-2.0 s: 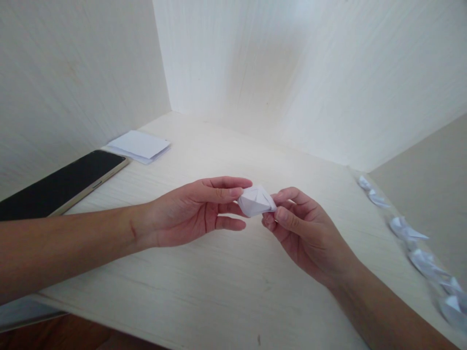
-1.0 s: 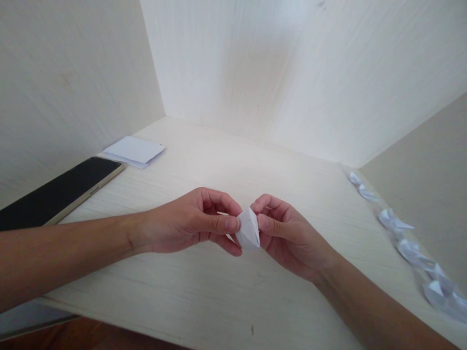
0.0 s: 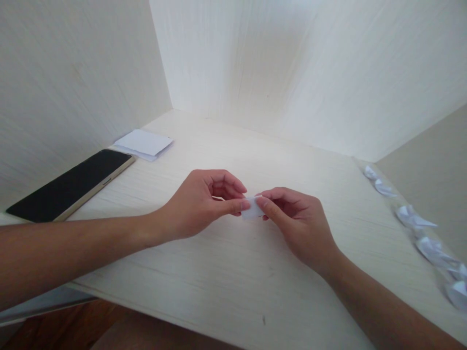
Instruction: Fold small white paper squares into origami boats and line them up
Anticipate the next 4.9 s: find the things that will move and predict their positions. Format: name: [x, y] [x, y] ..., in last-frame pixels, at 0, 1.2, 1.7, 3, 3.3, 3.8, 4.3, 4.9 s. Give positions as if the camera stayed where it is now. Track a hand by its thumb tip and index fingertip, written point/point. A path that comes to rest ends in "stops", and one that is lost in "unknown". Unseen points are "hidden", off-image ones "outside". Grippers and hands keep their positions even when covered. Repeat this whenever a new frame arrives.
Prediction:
small folded white origami paper: [252, 207] [255, 215] [254, 218] [249, 225] [243, 220] [244, 217] stops
left hand: [257, 210]/[245, 195] [258, 211]/[251, 201] [255, 207]/[252, 197] [251, 213]/[252, 203] [249, 212]/[247, 199] [248, 213]/[249, 199] [241, 216]/[245, 206] [246, 210]/[242, 207]
right hand: [253, 198]/[253, 203] [236, 219]/[243, 238] [229, 231]/[241, 248] [245, 216]/[253, 234] [244, 215]/[250, 229] [244, 212]/[254, 233] [245, 211]/[245, 212] [246, 208]/[252, 207]

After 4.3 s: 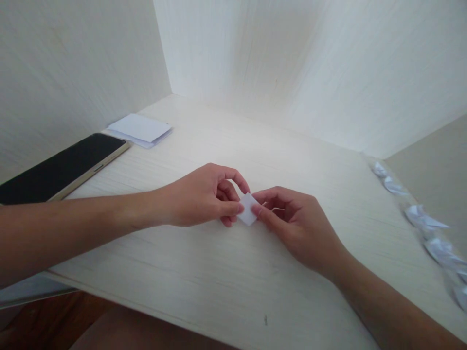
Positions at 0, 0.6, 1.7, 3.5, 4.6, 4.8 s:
small folded white origami paper: [248, 209] [249, 208] [240, 221] [239, 224] [234, 227] [234, 226]
left hand: [244, 211]/[249, 200] [251, 204]/[246, 201] [241, 213]/[240, 218] [234, 219]/[239, 228] [220, 237]/[229, 241] [225, 237]/[234, 241]
right hand: [249, 206]/[248, 207] [251, 203]/[257, 201] [249, 218]/[251, 222] [249, 220]/[246, 227] [253, 233]/[250, 239] [253, 233]/[248, 238]

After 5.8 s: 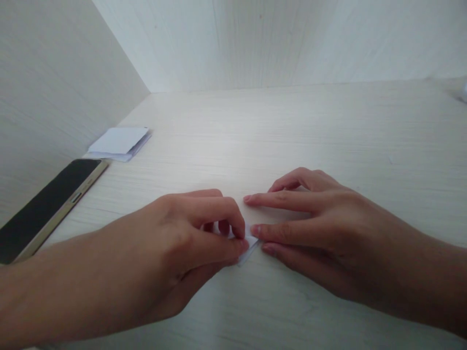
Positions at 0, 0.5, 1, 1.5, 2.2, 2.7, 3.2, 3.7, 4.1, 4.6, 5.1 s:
right hand: [265, 241]/[258, 252] [251, 245]/[252, 250] [254, 236]/[245, 249] [255, 240]/[245, 251] [257, 242]/[245, 252] [258, 245]/[249, 246] [265, 252]/[259, 245] [267, 256]/[258, 243] [282, 235]/[268, 238] [269, 261]/[251, 256] [271, 255]/[259, 254]

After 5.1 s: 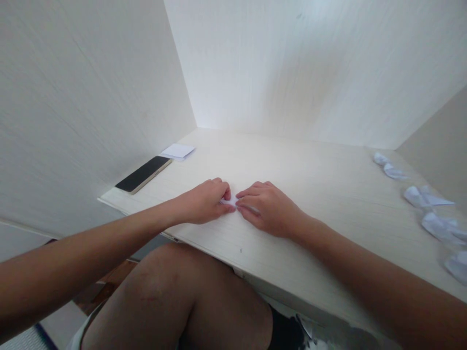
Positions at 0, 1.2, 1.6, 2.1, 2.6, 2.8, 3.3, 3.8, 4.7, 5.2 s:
small folded white origami paper: [231, 202] [248, 177] [250, 176] [250, 177] [250, 177] [250, 177] [248, 179] stops
left hand: [232, 206]/[228, 201] [249, 181]/[254, 173] [252, 179]/[254, 174] [253, 178]/[253, 178] [253, 178]/[254, 177] [252, 178]/[253, 176] [249, 178]/[251, 173] [250, 181]/[249, 174] [249, 183]/[252, 177] [248, 177]/[247, 183]
right hand: [241, 207]/[236, 209] [252, 182]/[248, 177] [252, 178]/[252, 179] [252, 177]/[250, 182] [252, 181]/[249, 188] [252, 181]/[249, 187] [252, 183]/[248, 187] [253, 184]/[247, 188] [253, 185]/[251, 187] [250, 183]/[250, 192]

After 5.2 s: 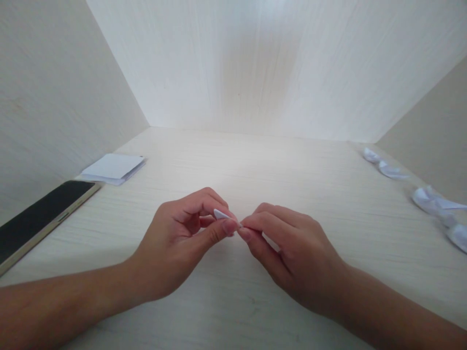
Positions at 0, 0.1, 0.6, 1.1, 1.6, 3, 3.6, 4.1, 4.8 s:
small folded white origami paper: [238, 225] [238, 224] [233, 225] [234, 220] [242, 204] [257, 209] [252, 207] [247, 202] [244, 200]
left hand: [238, 220]/[236, 232] [240, 220]/[237, 233] [241, 217]/[237, 232] [252, 229]/[239, 233] [243, 212]/[245, 221] [248, 221]/[254, 213] [244, 210]/[245, 200] [240, 200]/[237, 194] [235, 194]/[233, 188]
right hand: [241, 230]/[242, 240] [241, 230]/[241, 240] [243, 230]/[253, 254] [244, 225]/[251, 250] [249, 209]/[258, 235] [250, 214]/[246, 207] [257, 200]/[255, 195] [257, 198]/[259, 202] [251, 201]/[256, 199]

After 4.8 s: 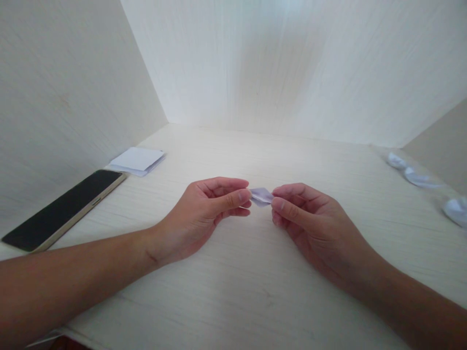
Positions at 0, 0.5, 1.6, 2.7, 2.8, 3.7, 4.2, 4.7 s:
small folded white origami paper: [261, 196] [263, 197] [263, 203] [261, 208] [261, 209] [262, 210] [261, 212] [260, 214]
left hand: [253, 190]/[250, 184] [256, 192]/[255, 188] [259, 208]/[261, 191] [259, 209]/[258, 199] [258, 209]/[258, 199] [260, 211]/[258, 201] [259, 213]/[261, 204] [260, 218]/[259, 205]
right hand: [269, 198]/[273, 196] [270, 197]/[271, 199] [273, 198]/[274, 202] [266, 209]/[270, 203] [266, 208]/[270, 203] [267, 209]/[271, 204] [268, 210]/[265, 204] [259, 216]/[266, 208]

